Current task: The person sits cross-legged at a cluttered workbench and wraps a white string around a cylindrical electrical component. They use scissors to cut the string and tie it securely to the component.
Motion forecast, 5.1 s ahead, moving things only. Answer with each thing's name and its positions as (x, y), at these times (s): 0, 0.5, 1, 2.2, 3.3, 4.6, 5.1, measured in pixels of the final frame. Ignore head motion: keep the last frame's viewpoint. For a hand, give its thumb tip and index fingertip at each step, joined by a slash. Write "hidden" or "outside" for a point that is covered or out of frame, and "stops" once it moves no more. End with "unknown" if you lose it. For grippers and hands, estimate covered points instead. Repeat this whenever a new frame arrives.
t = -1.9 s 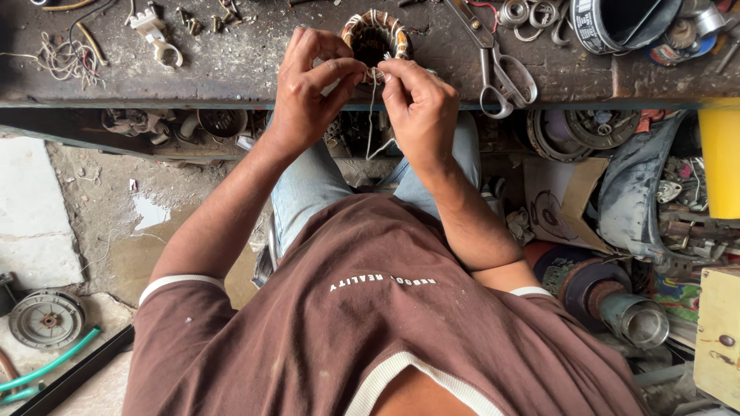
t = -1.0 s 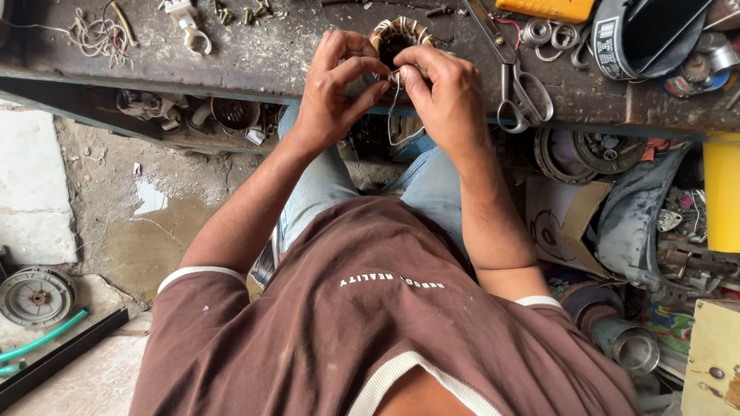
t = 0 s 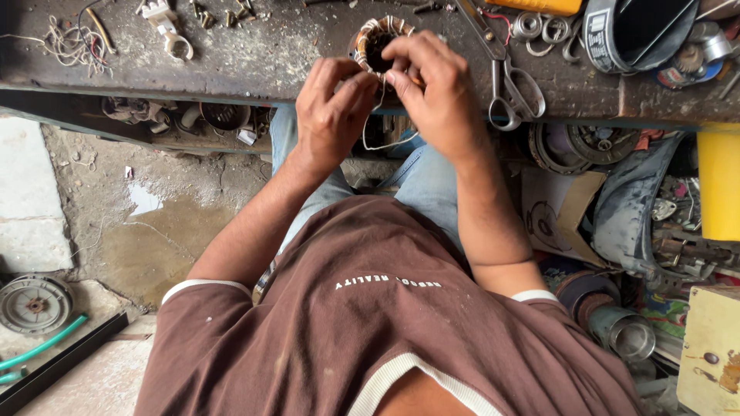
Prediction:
large metal scissors: (498, 61) (498, 61) (498, 61) (498, 61) (498, 61) (498, 61) (515, 77)
length of white string: (368, 125) (377, 121) (375, 118) (371, 93) (357, 81) (362, 89) (367, 80)
left hand: (373, 83)/(371, 72) (369, 84)/(369, 71) (323, 128)/(315, 130) (366, 122)/(351, 105) (368, 93)/(371, 56) (376, 100)/(353, 110) (384, 97)/(348, 105)
right hand: (387, 74)/(388, 57) (376, 74)/(385, 66) (457, 57)/(438, 55) (405, 85)/(429, 37) (373, 91)/(413, 10) (502, 99)/(513, 82) (497, 129)/(525, 114)

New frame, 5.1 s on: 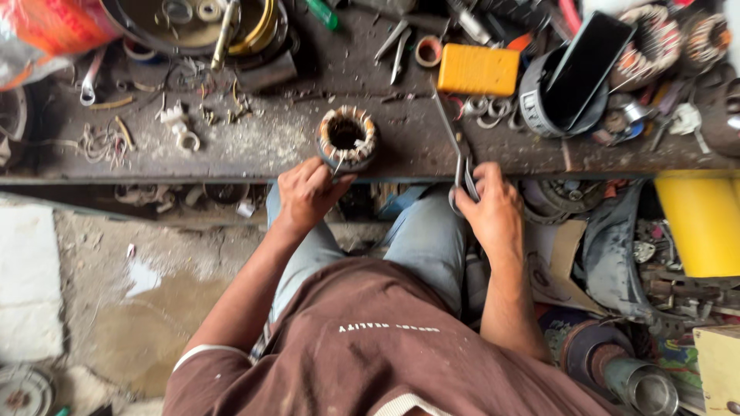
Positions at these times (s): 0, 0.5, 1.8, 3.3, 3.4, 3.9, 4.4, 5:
large metal scissors: (461, 153) (403, 220) (381, 223) (416, 102) stops
length of white string: (338, 166) (333, 174) (335, 181) (373, 259) (374, 237) hidden hidden (617, 94)
left hand: (353, 178)/(324, 187) (330, 183)/(314, 196) (332, 189)/(318, 203) (370, 243)/(365, 243) (353, 226)/(350, 225) (319, 219)/(320, 220) (347, 245)/(341, 240) (370, 176)/(342, 125)
right hand: (454, 195)/(475, 180) (428, 249)/(431, 256) (394, 265)/(396, 249) (361, 274)/(357, 262) (380, 260)/(375, 263) (583, 59)/(553, 90) unknown

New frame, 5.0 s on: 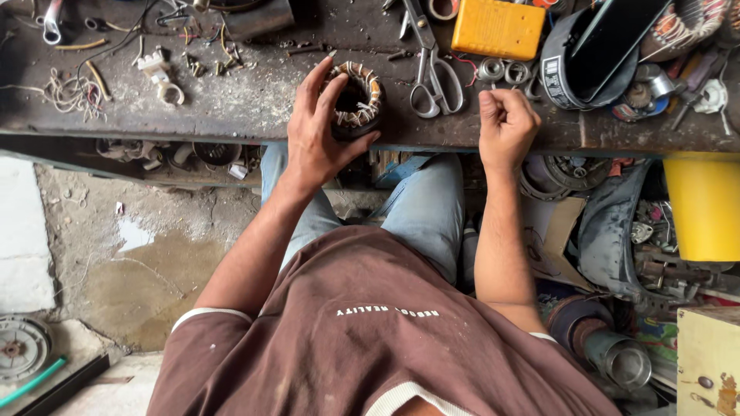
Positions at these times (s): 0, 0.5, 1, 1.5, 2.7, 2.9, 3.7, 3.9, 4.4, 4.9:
cylindrical motor stator with copper windings: (353, 101) (341, 82) (354, 98) (357, 99) (364, 99) (366, 101) (367, 103) (367, 103) (366, 106) (359, 103)
large metal scissors: (428, 49) (428, 49) (428, 49) (469, 70) (398, 201) (396, 197) (388, 194) (387, 191) (384, 189) (449, 151)
left hand: (373, 134)/(345, 72) (351, 103)/(330, 58) (373, 128)/(357, 97) (367, 102)/(361, 95) (365, 100)/(363, 93) (368, 103)/(363, 97) (369, 107)/(365, 101) (370, 108)/(366, 103) (365, 109)/(361, 104) (336, 78)/(318, 44)
right hand: (481, 90)/(490, 98) (481, 91)/(490, 99) (425, 103)/(439, 80) (457, 115)/(461, 102) (460, 226)/(413, 249) (453, 223)/(412, 248) (436, 224)/(401, 246) (438, 222)/(400, 243) (425, 220)/(398, 241) (435, 189)/(434, 194)

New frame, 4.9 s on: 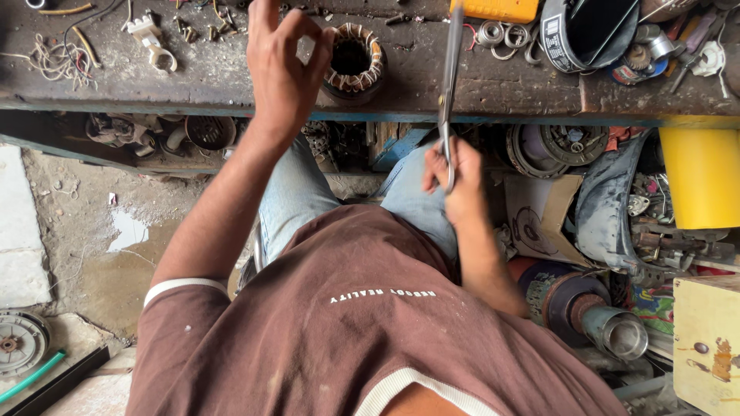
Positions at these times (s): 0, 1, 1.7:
large metal scissors: (446, 113) (438, 66) (437, 42)
left hand: (327, 37)/outside (354, 105)/(335, 47) (352, 118)/(331, 74)
right hand: (432, 155)/(432, 162) (441, 93)/(446, 82) (410, 170)/(418, 162)

